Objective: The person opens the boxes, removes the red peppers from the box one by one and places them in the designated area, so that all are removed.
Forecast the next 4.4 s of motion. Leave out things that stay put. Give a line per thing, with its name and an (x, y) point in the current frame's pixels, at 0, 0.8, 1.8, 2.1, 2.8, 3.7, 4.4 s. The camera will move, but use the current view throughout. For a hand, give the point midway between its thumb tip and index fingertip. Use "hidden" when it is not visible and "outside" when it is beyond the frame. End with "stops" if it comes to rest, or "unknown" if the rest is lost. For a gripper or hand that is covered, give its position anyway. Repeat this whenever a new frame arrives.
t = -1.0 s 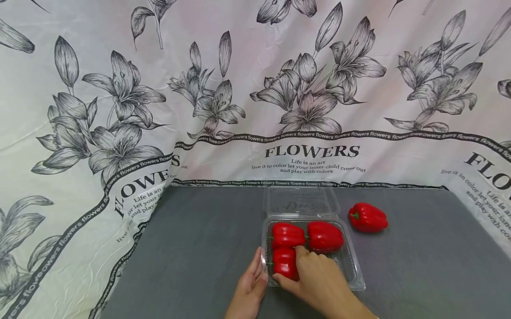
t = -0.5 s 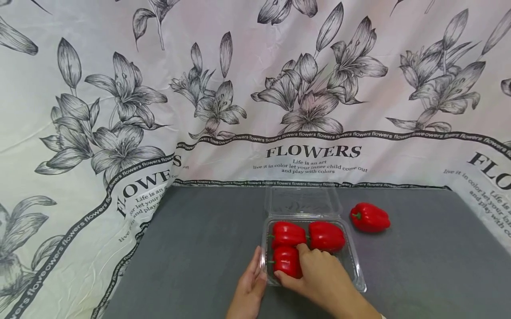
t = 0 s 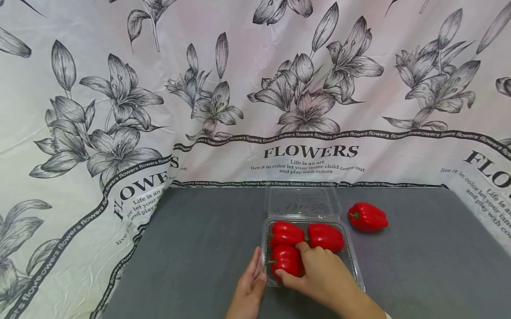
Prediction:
red bell pepper: (287, 261) (290, 260) (300, 258) (309, 248) (331, 230) (365, 216) (402, 209)
right hand: (291, 261) (294, 259) (302, 257) (311, 247) (334, 229) (365, 214) (405, 207)

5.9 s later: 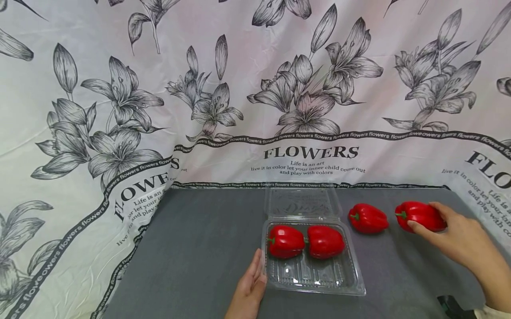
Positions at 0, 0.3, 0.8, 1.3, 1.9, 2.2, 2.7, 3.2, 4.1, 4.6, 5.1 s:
right hand: (424, 214) (425, 214) (423, 214) (420, 215) (417, 214) (417, 214) (420, 213) (407, 209) (340, 232) (325, 235) (322, 238)

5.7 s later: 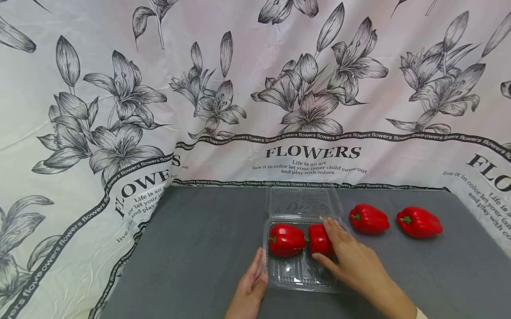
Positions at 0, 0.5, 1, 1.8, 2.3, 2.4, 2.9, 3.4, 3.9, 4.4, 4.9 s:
red bell pepper: (323, 240) (322, 240) (322, 239) (321, 239) (321, 237) (321, 235) (328, 230) (337, 225) (353, 223) (366, 227) (371, 235)
right hand: (322, 238) (321, 235) (321, 237) (320, 236) (321, 234) (322, 234) (328, 230) (338, 226) (354, 224) (365, 229) (373, 235)

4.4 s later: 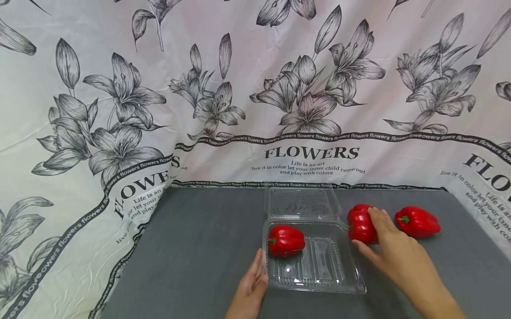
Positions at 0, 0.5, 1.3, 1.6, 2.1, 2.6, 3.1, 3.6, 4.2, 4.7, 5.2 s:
red bell pepper: (365, 227) (369, 234) (375, 240) (377, 243) (377, 245) (378, 248) stops
right hand: (363, 229) (371, 235) (376, 241) (376, 242) (376, 244) (376, 245) (377, 247) (377, 247) (380, 249) (375, 238) (346, 233)

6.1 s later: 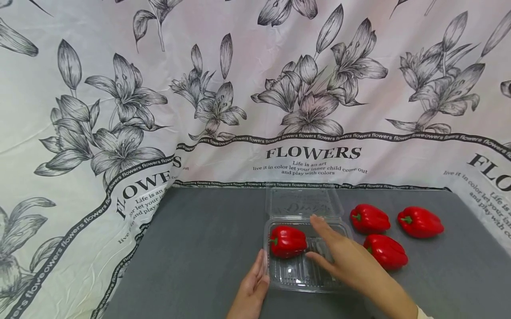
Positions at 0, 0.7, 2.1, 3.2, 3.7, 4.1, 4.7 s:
red bell pepper: (287, 241) (287, 241) (285, 241) (286, 241) (291, 237) (295, 234) (308, 228)
right hand: (312, 235) (297, 239) (291, 238) (295, 237) (300, 234) (304, 231) (318, 228)

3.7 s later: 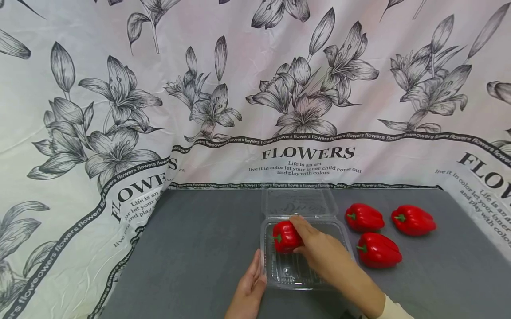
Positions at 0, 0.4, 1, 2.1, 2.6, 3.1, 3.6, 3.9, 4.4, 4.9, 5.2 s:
red bell pepper: (287, 237) (291, 233) (304, 228) (333, 220) (354, 217) (369, 216) (387, 215) (398, 217) (422, 225) (430, 231) (431, 234)
right hand: (296, 233) (300, 230) (313, 227) (343, 220) (364, 216) (379, 216) (394, 215) (408, 216) (430, 221) (440, 225) (441, 229)

